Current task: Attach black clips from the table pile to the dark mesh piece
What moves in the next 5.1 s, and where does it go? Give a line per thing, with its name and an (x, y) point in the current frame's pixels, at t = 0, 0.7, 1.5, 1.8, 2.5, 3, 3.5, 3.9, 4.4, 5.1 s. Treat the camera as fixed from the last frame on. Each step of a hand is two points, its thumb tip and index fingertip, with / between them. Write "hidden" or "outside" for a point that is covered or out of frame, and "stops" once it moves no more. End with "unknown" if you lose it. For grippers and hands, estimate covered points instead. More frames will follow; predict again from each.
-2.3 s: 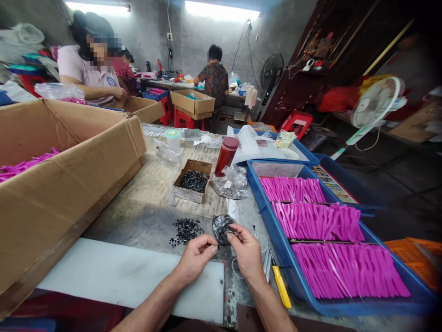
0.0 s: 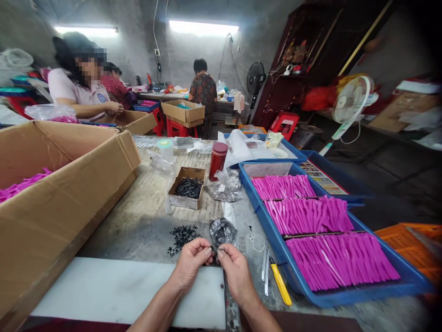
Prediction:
small black clip: (214, 252) (215, 252) (215, 254) (215, 254) (215, 254) (206, 234) (189, 187) hidden hidden hidden
left hand: (213, 250)/(210, 251) (214, 251)/(212, 254) (214, 253)/(213, 256) (214, 254)/(213, 258) (214, 253)/(213, 257) (204, 234)/(204, 238) (188, 193)/(192, 190) (200, 236)/(202, 238) (200, 235)/(202, 240) (210, 259)/(217, 263)
right hand: (218, 251)/(218, 258) (218, 251)/(219, 258) (217, 252)/(219, 259) (217, 252)/(219, 260) (217, 253)/(218, 260) (220, 252)/(222, 260) (225, 254)/(226, 262) (225, 254)/(226, 262) (225, 255)/(225, 263) (217, 260)/(217, 267)

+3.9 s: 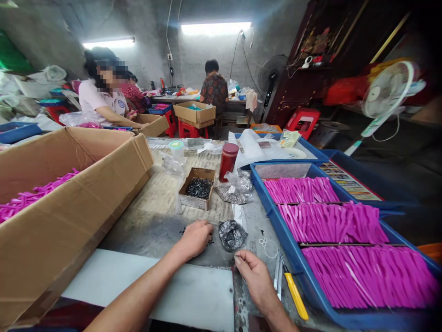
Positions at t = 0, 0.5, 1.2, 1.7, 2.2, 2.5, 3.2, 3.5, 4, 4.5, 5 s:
small black clip: hidden hidden (224, 260) (226, 259) (228, 255) (227, 252) (222, 250) stops
left hand: (209, 236)/(211, 239) (209, 236)/(211, 241) (218, 260)/(225, 265) (221, 267)/(230, 263) (229, 258)/(226, 253) (228, 254)/(224, 259) (224, 252)/(221, 255) stops
right hand: (234, 257)/(235, 265) (234, 258)/(234, 266) (226, 262)/(225, 269) (226, 260)/(224, 265) (229, 254)/(229, 262) (231, 249)/(229, 254) (235, 236)/(232, 239) (235, 238)/(233, 241) (238, 243)/(231, 238) (225, 250)/(226, 254) (226, 249)/(226, 253)

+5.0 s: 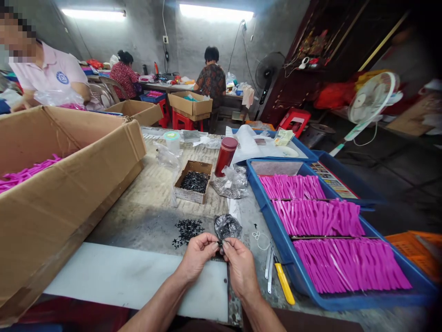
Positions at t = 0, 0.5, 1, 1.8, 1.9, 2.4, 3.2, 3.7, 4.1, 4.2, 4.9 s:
small black clip: (220, 243) (223, 245) (223, 246) (223, 247) (223, 247) (222, 246) (194, 178) hidden hidden hidden hidden
left hand: (220, 244)/(218, 246) (222, 248)/(219, 249) (221, 248)/(220, 252) (219, 248)/(221, 255) (219, 248)/(221, 255) (219, 247)/(221, 254) (193, 180)/(194, 180) (202, 228)/(203, 229) (203, 226)/(203, 231) (204, 227)/(205, 233) (225, 256)/(230, 258)
right hand: (223, 242)/(222, 246) (226, 242)/(225, 246) (226, 243)/(225, 248) (226, 244)/(224, 248) (225, 245)/(224, 249) (224, 245)/(223, 249) (232, 247)/(228, 246) (235, 247)/(231, 245) (235, 249)/(231, 249) (235, 248)/(231, 249) (228, 254)/(227, 263)

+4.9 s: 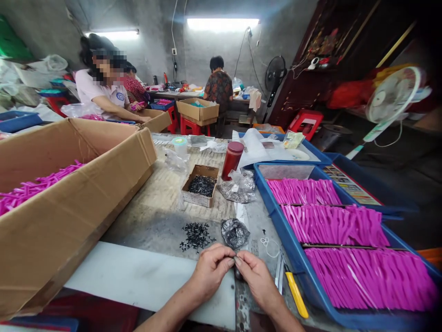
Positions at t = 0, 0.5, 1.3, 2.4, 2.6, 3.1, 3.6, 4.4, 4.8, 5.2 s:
small black clip: (234, 258) (232, 255) (225, 250) (224, 246) (224, 246) (222, 241) (224, 243) (225, 246) stops
left hand: (232, 260)/(237, 263) (227, 257)/(232, 264) (220, 251)/(224, 258) (221, 248)/(223, 253) (221, 249)/(223, 253) (222, 243)/(221, 246) (222, 243)/(221, 248) (223, 247)/(221, 253) stops
right hand: (235, 258)/(235, 268) (233, 256)/(232, 264) (234, 234)/(232, 237) (239, 239)/(230, 234) (237, 238)/(231, 236) (235, 238)/(234, 239) (228, 242)/(227, 243) (228, 244)/(228, 248) stops

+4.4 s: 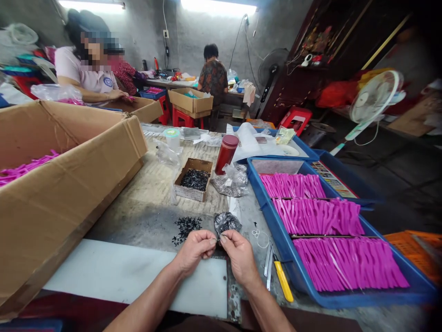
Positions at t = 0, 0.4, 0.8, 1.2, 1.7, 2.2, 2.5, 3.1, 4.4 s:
small black clip: (218, 240) (218, 241) (218, 241) (218, 239) (217, 240) (214, 236) (196, 187) hidden hidden
left hand: (216, 241)/(214, 248) (217, 243)/(215, 249) (217, 242)/(214, 248) (216, 242)/(213, 248) (217, 242)/(213, 247) (213, 237)/(209, 242) (197, 187)/(194, 191) (205, 229)/(207, 232) (210, 235)/(216, 235)
right hand: (221, 238)/(221, 242) (221, 239)/(221, 243) (220, 239)/(221, 244) (220, 237)/(219, 242) (220, 238)/(221, 246) (229, 235)/(225, 239) (237, 240)/(233, 244) (242, 243)/(238, 247) (229, 230)/(225, 232)

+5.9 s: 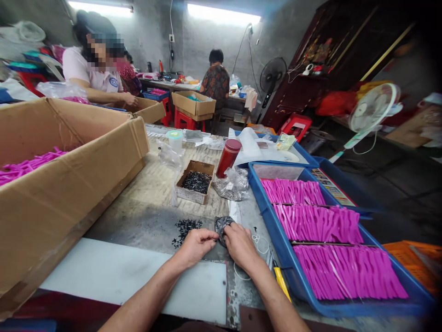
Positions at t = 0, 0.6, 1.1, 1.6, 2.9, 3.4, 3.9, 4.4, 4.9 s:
right hand: (227, 234)/(224, 237) (229, 233)/(225, 234) (232, 237)/(223, 232) (225, 240)/(225, 241) (223, 240)/(221, 247) stops

